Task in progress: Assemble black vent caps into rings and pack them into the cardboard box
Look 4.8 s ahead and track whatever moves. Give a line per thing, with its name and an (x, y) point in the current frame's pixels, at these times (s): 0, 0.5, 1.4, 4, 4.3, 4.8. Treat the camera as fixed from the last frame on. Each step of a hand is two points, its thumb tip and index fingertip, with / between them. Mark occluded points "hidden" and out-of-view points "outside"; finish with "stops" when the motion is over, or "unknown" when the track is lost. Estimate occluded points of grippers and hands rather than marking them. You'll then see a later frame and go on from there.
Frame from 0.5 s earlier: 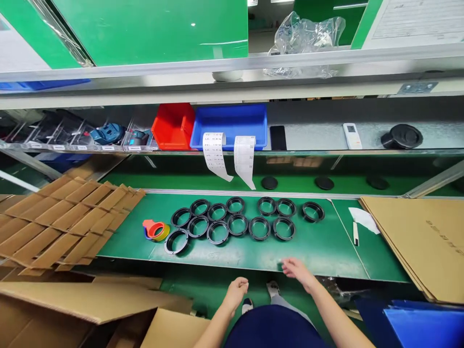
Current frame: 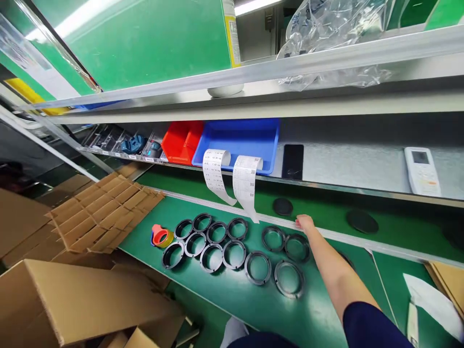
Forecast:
black round vent cap: (283, 206) (279, 207) (258, 259) (337, 260) stops
black round vent cap: (361, 221) (361, 221) (361, 221) (326, 211) (267, 245) (260, 273)
right hand: (294, 215)/(294, 218) (281, 204)/(283, 205) (269, 259)/(263, 248) (326, 206)/(330, 214) (280, 249)/(278, 257) (273, 266)/(262, 260)

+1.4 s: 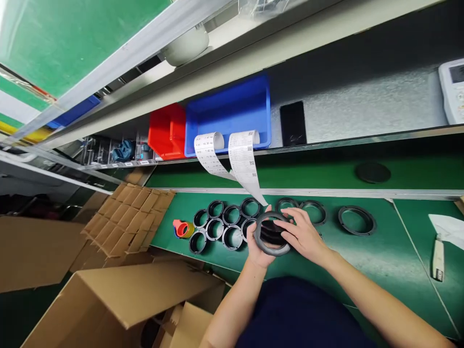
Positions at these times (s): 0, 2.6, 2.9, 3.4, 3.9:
black round vent cap: (273, 233) (354, 217) stops
black round vent cap: (373, 172) (337, 171) (280, 217) (278, 244) (280, 246)
left hand: (257, 222)/(271, 209) (268, 231)/(268, 230) (275, 214)/(273, 205) (251, 235)/(270, 222) (251, 237)/(274, 224)
right hand: (283, 233)/(275, 224) (337, 166)/(342, 173) (293, 220)/(292, 227) (288, 238)/(276, 234) (300, 240)/(283, 236)

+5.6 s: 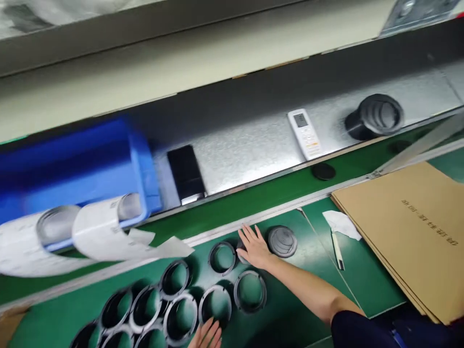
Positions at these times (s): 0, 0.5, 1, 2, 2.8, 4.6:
black round vent cap: (323, 171) (326, 167) (263, 251) hidden hidden outside
black plastic ring: (250, 291) (250, 291) (250, 291) hidden hidden (240, 302)
right hand: (239, 247)/(239, 229) (324, 171)/(322, 173) (255, 253)/(255, 248) outside outside (274, 314)/(275, 284)

